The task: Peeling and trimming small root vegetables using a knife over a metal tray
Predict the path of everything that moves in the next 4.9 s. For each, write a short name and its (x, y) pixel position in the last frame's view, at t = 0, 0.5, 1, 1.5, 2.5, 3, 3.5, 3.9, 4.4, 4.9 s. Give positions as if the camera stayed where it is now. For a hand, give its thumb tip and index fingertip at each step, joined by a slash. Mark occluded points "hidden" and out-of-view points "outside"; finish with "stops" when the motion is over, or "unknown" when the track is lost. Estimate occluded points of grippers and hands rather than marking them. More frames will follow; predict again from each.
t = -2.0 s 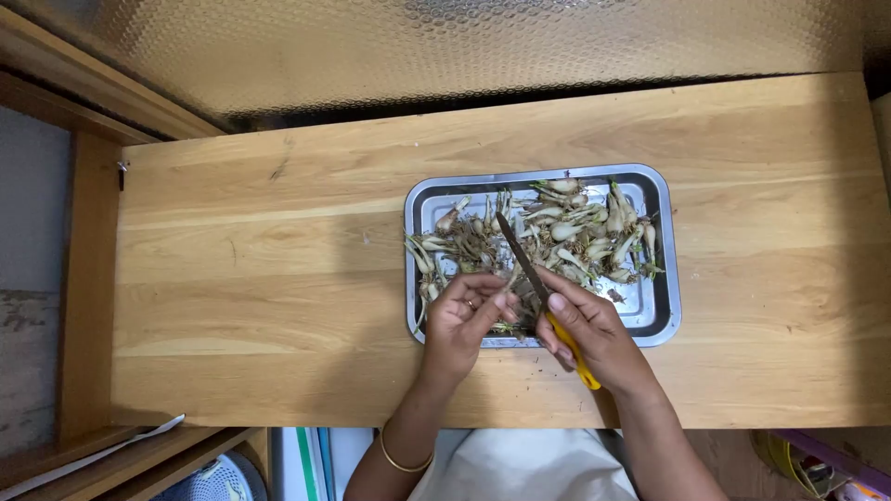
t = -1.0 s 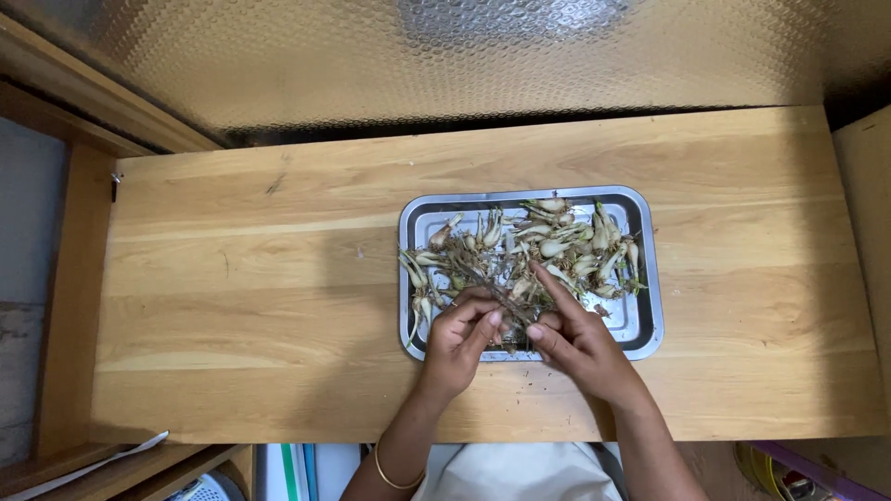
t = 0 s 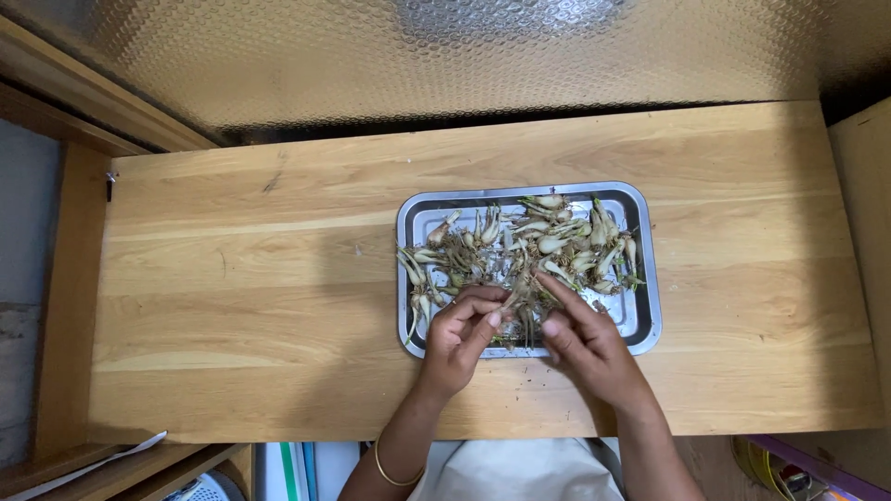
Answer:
yellow-handled knife: (542, 305) (528, 324) (520, 336) (543, 297) (512, 331) (523, 327) (536, 307) (529, 315) (516, 331) (522, 329)
small pale bulb with stem: (514, 295) (510, 288) (491, 276) (519, 297) (511, 300) (516, 304) stops
left hand: (497, 315)/(506, 315) (492, 312)/(501, 299) (475, 301)/(482, 297) (494, 321)/(512, 303) (498, 333)/(508, 318) (502, 331)/(513, 337) (499, 334)/(511, 315) (495, 334)/(508, 318) (495, 334)/(505, 351) (491, 338)/(507, 315)
right hand: (547, 327)/(540, 271) (540, 340)/(539, 281) (539, 356)/(518, 318) (559, 314)/(542, 267) (522, 350)/(532, 274) (531, 346)/(532, 281) (546, 337)/(538, 284) (542, 341)/(535, 288) (524, 348)/(525, 279) (530, 346)/(526, 287)

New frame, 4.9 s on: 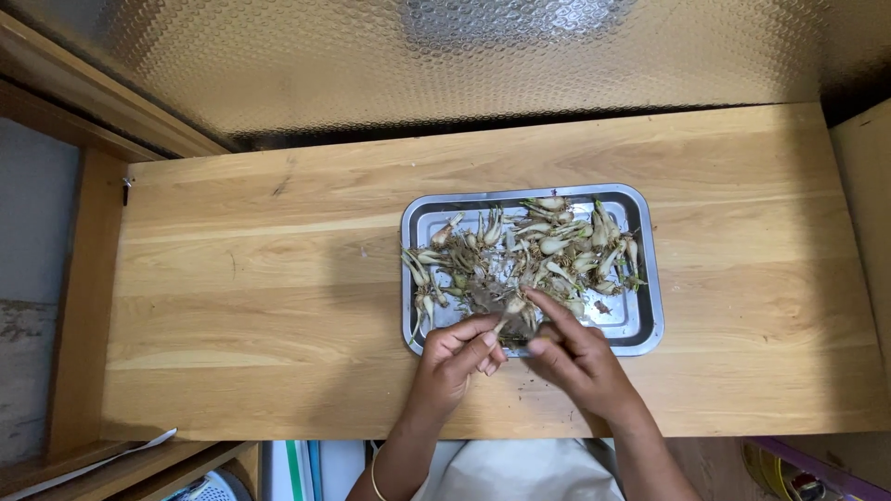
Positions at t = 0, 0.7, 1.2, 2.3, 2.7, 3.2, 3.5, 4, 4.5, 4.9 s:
yellow-handled knife: (523, 330) (516, 333) (530, 319) (521, 330) (567, 287) (523, 303) (559, 310) (568, 292) (521, 335) (512, 345)
left hand: (493, 338)/(509, 316) (497, 334)/(508, 350) (501, 340)/(515, 329) (498, 335)/(502, 340) (496, 336)/(503, 336) (494, 337)/(503, 336) (494, 335)/(502, 332) (490, 334)/(499, 334) (493, 333)/(503, 334) (489, 340)/(480, 363)
right hand: (531, 346)/(527, 288) (523, 351)/(527, 283) (538, 345)/(535, 291) (529, 353)/(518, 299) (566, 308)/(563, 267) (528, 345)/(528, 295) (555, 335)/(562, 272) (569, 314)/(570, 276) (530, 353)/(527, 294) (522, 364)/(532, 285)

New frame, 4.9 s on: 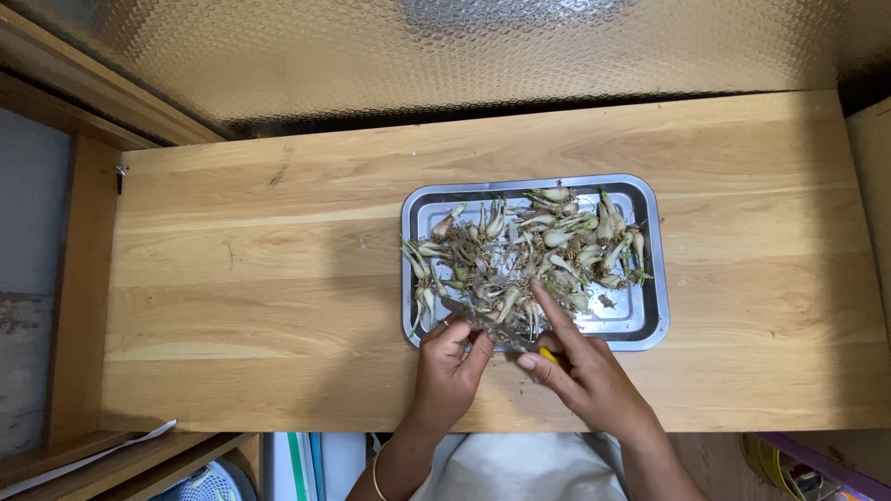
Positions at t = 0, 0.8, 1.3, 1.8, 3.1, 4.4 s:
yellow-handled knife: (514, 340) (537, 317) (534, 320) (502, 339) (540, 323) (518, 340)
left hand: (491, 333)/(481, 357) (491, 325)/(499, 314) (486, 326)/(491, 318) (493, 337)/(497, 347) (491, 332)/(507, 330) (490, 332)/(507, 329)
right hand: (524, 359)/(535, 278) (541, 341)/(575, 268) (538, 342)/(572, 269) (516, 364)/(505, 317) (548, 344)/(543, 287) (526, 358)/(532, 291)

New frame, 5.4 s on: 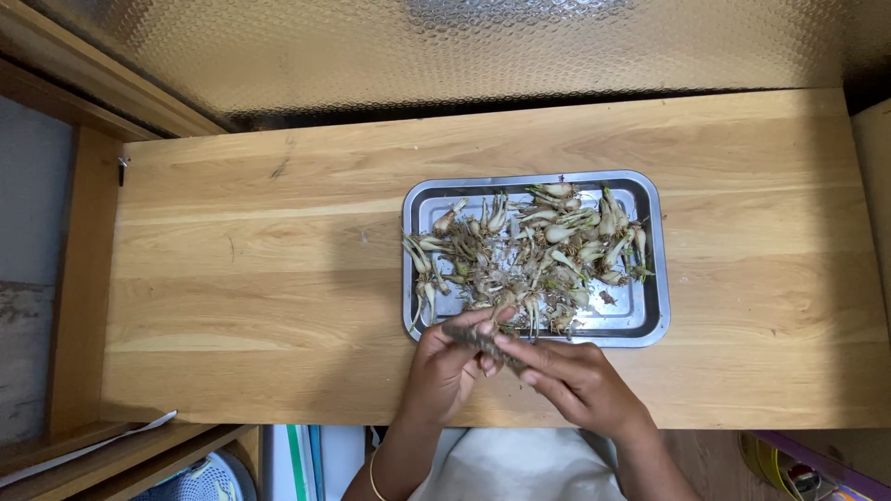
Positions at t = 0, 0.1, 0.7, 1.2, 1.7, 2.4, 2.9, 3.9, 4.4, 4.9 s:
yellow-handled knife: (511, 360) (523, 384) (534, 335) (531, 330) (520, 345) (529, 327) (531, 325) (530, 314) (597, 275) (517, 343)
left hand: (486, 333)/(505, 311) (486, 329)/(503, 320) (496, 337)/(507, 328) (498, 336)/(509, 329) (496, 335)/(510, 329) (494, 332)/(508, 324) (492, 332)/(509, 323) (501, 333)/(503, 328) (491, 331)/(495, 328) (497, 337)/(506, 310)
right hand: (524, 378)/(504, 339) (534, 400)/(505, 365) (544, 354)/(537, 298) (538, 350)/(535, 294) (527, 361)/(531, 289) (538, 346)/(533, 295) (538, 343)/(531, 293) (538, 341)/(536, 302) (596, 297)/(596, 265) (525, 361)/(538, 280)

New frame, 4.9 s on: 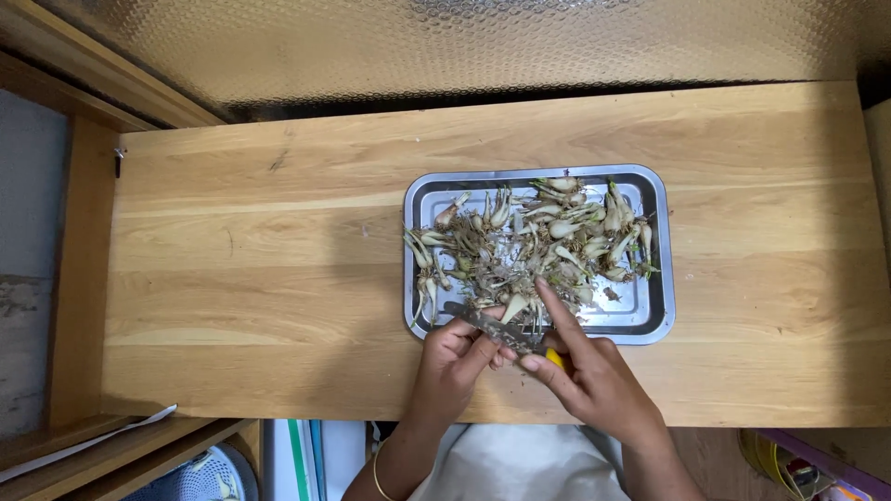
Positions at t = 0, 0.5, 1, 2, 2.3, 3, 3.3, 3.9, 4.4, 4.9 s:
yellow-handled knife: (519, 342) (536, 330) (536, 322) (550, 317) (562, 311) (571, 303) (532, 312) (562, 303) (569, 303) (581, 309)
small pale bulb with stem: (514, 308) (508, 314) (509, 315) (518, 312) (521, 314) (517, 309) (515, 316) (530, 301) (539, 304) (525, 300)
left hand: (499, 336)/(509, 308) (496, 335)/(505, 304) (498, 335)/(507, 306) (502, 333)/(513, 309) (502, 336)/(514, 309) (500, 332)/(511, 310) (504, 332)/(513, 309) (501, 321)/(528, 318) (511, 320)/(540, 317) (508, 330)/(530, 312)
right hand: (528, 360)/(541, 278) (545, 348)/(534, 294) (544, 344)/(534, 294) (553, 334)/(534, 293) (573, 319)/(548, 331) (579, 311)/(545, 282) (542, 337)/(541, 283) (569, 315)/(549, 273) (576, 319)/(558, 280) (586, 320)/(571, 274)

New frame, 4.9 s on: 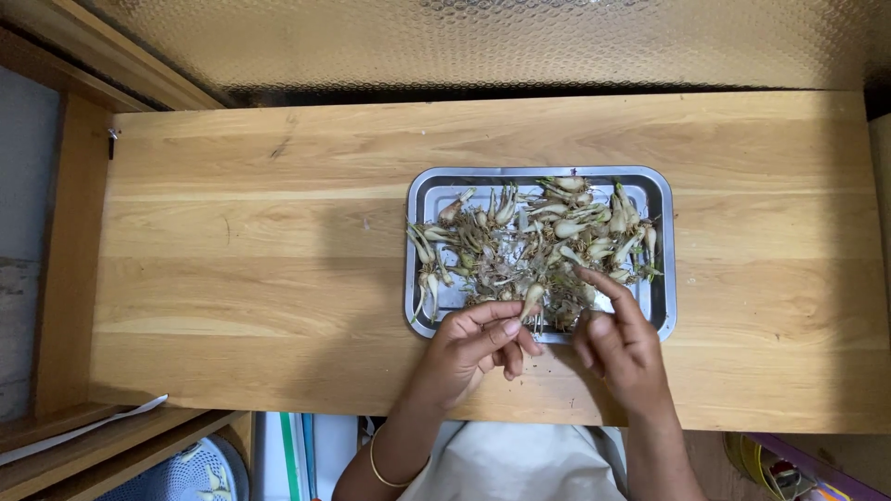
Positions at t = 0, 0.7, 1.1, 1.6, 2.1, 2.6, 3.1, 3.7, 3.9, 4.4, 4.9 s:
yellow-handled knife: (589, 309) (538, 345) (548, 335) (552, 328) (534, 340) (530, 334) (554, 321) (532, 331) (534, 318) (533, 324) (563, 289)
small pale bulb with stem: (532, 298) (534, 309) (533, 304) (531, 303) (528, 303) (526, 301) (526, 305) (521, 302) (514, 309) (519, 299) (522, 299)
left hand: (515, 327)/(536, 310) (515, 339)/(534, 314) (515, 336)/(532, 323) (514, 330)/(526, 311) (509, 332)/(524, 305) (505, 331)/(521, 306) (509, 329)/(522, 311) (507, 326)/(524, 312) (507, 325)/(518, 311) (513, 326)/(514, 328) (506, 323)/(518, 307)
right hand: (594, 320)/(580, 273) (546, 361)/(550, 278) (557, 352)/(555, 284) (560, 346)/(553, 286) (542, 358)/(546, 279) (540, 351)/(542, 277) (563, 339)/(550, 284) (541, 354)/(538, 290) (543, 342)/(536, 299) (545, 346)/(534, 293) (567, 313)/(568, 274)

